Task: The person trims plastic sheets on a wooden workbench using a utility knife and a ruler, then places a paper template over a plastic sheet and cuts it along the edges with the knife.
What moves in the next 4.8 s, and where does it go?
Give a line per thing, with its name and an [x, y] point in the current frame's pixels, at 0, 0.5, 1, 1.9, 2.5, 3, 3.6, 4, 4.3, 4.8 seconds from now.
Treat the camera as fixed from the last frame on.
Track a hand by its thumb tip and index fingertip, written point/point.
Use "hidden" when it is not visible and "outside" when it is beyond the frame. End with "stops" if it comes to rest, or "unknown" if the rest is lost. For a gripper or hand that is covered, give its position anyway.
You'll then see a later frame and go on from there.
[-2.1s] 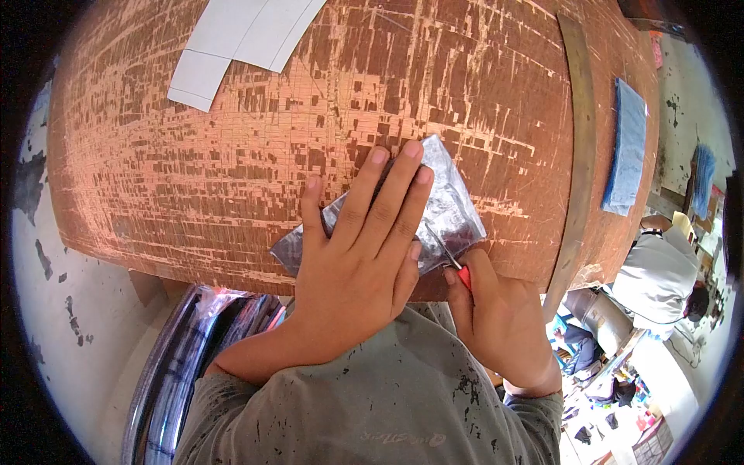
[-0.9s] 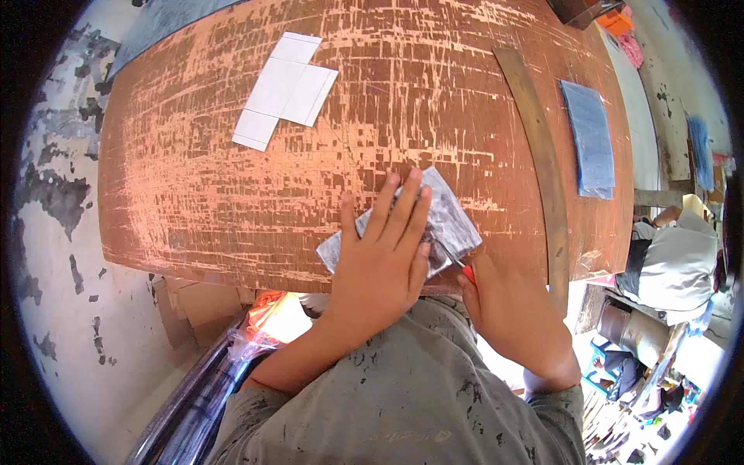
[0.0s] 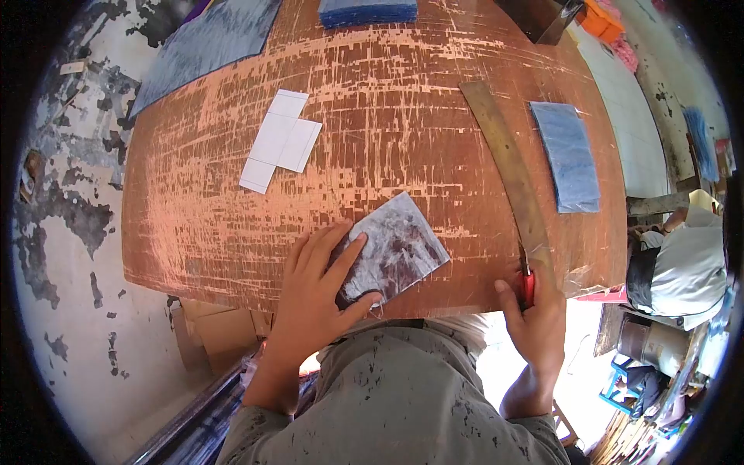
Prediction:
red utility knife: [528, 284] [560, 284] [567, 282] [567, 328] [527, 351] [497, 354] stops
long brass-colored ruler: [517, 192] [517, 192] [517, 192] [520, 207] [429, 210] [389, 232] [386, 231] stops
stack of clear plastic sheets: [384, 250] [362, 243] [344, 205] [388, 218] [386, 215] [396, 211] stops
left hand: [373, 298]/[360, 236] [343, 257]/[309, 202] [323, 247]/[301, 204] [394, 279]/[387, 226] [399, 275]/[373, 206] [400, 280]/[381, 217] [407, 276]/[384, 207] [411, 283]/[385, 209] stops
right hand: [500, 286]/[517, 264] [546, 283]/[562, 270] [555, 281]/[562, 285] [527, 338]/[553, 333] [484, 362]/[509, 357] [464, 369]/[480, 362] stops

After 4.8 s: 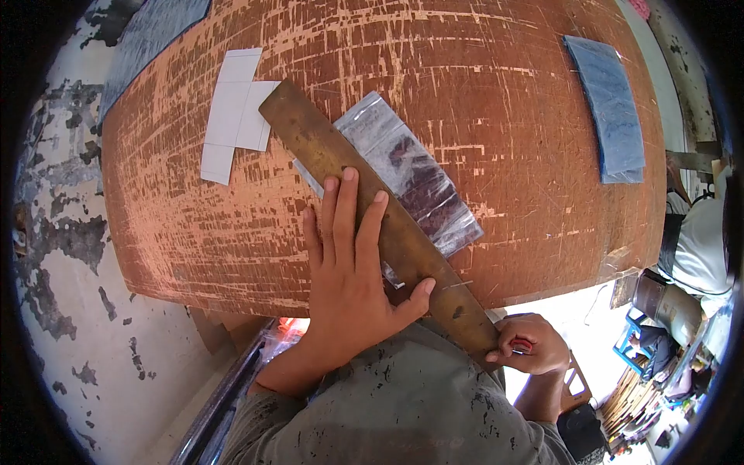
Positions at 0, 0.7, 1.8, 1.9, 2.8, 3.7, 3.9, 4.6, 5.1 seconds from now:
red utility knife: [522, 345] [518, 345] [520, 345] [519, 345] [519, 344] [519, 346] [539, 333] [461, 269] [455, 268]
long brass-colored ruler: [377, 214] [378, 214] [377, 213] [377, 214] [381, 212] [379, 213] [380, 213] [380, 200] [378, 198]
right hand: [486, 364]/[504, 353] [485, 365]/[502, 353] [486, 365]/[501, 353] [485, 363]/[501, 352] [485, 363]/[500, 352] [485, 365]/[503, 352] [509, 346]/[520, 330] [460, 285]/[466, 269] [447, 287]/[463, 270]

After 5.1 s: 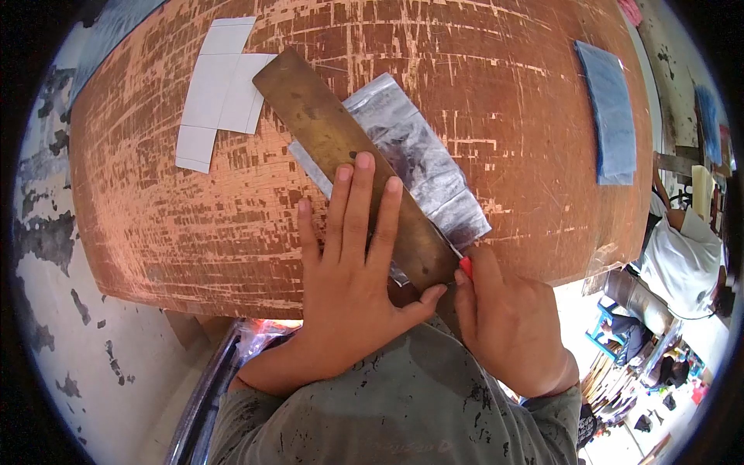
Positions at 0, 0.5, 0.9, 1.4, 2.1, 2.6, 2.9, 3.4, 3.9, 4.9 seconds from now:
red utility knife: [465, 265] [467, 273] [485, 298] [466, 264] [481, 296] [466, 266] [463, 262] [482, 296] [495, 330] [602, 263]
long brass-colored ruler: [378, 188] [378, 194] [378, 198] [379, 194] [378, 196] [379, 196] [380, 195] [381, 200] [366, 208] [555, 134]
stack of clear plastic sheets: [395, 174] [398, 175] [400, 177] [397, 177] [398, 176] [399, 178] [398, 177] [400, 179] [387, 189] [381, 203]
left hand: [430, 289]/[390, 180] [429, 284]/[391, 179] [430, 287]/[391, 177] [432, 287]/[390, 178] [429, 288]/[391, 177] [435, 286]/[392, 176] [432, 286]/[391, 177] [430, 287]/[391, 177] [413, 294]/[372, 187] [400, 269]/[369, 191]
right hand: [457, 284]/[473, 266] [464, 290]/[481, 284] [483, 315]/[501, 312] [460, 280]/[474, 271] [475, 312]/[495, 310] [458, 279]/[480, 278] [457, 279]/[473, 274] [475, 311]/[496, 311] [464, 344]/[484, 330] [580, 260]/[594, 246]

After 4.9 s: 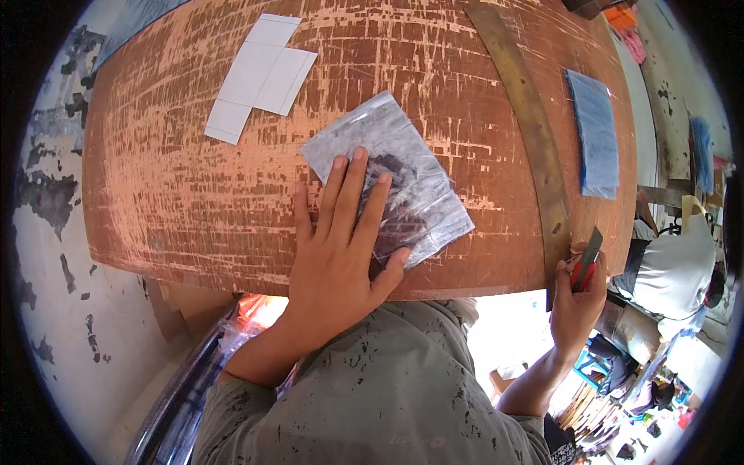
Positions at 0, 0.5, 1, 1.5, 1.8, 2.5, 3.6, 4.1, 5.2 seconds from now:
red utility knife: [585, 265] [470, 269] [448, 258] [449, 258] [449, 259] [446, 259] [463, 290] [482, 299] [449, 256]
right hand: [564, 263]/[577, 250] [459, 279]/[471, 268] [436, 268]/[452, 266] [439, 271]/[453, 267] [439, 269]/[452, 267] [436, 270]/[453, 269] [452, 299]/[470, 303] [468, 305]/[486, 305] [441, 269]/[459, 268]

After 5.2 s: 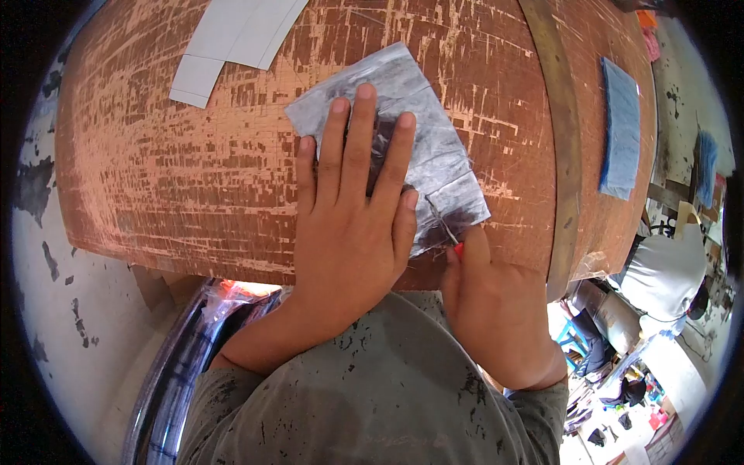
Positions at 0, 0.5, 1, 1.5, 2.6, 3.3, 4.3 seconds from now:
red utility knife: [458, 248] [466, 266] [467, 285] [464, 261] [461, 256] [457, 254] [470, 287]
right hand: [448, 262]/[468, 262] [455, 276]/[473, 273] [455, 293]/[475, 298] [451, 271]/[469, 273] [446, 263]/[465, 262] [446, 266]/[468, 264] [457, 297]/[476, 299]

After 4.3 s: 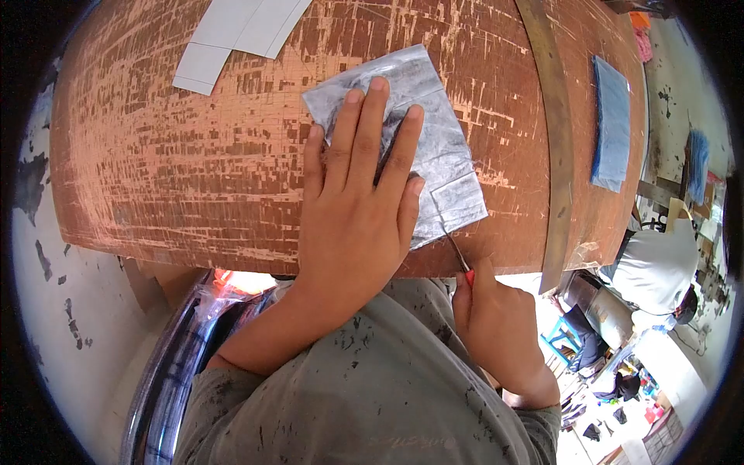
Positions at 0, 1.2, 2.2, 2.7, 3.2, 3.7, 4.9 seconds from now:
red utility knife: [468, 274] [456, 243] [527, 235] [484, 281] [523, 244] [458, 230] [449, 228]
stack of clear plastic sheets: [396, 150] [399, 150] [396, 149] [392, 149] [412, 157] [409, 151] [409, 147]
left hand: [411, 181]/[411, 114] [411, 179]/[411, 113] [413, 187]/[412, 113] [416, 189]/[411, 112] [384, 206]/[407, 139] [412, 238]/[384, 142] [410, 239]/[397, 148]
right hand: [456, 284]/[474, 286] [449, 252]/[465, 248] [469, 239]/[493, 220] [426, 265]/[452, 245] [509, 254]/[518, 239] [463, 243]/[470, 226] [476, 243]/[467, 227]

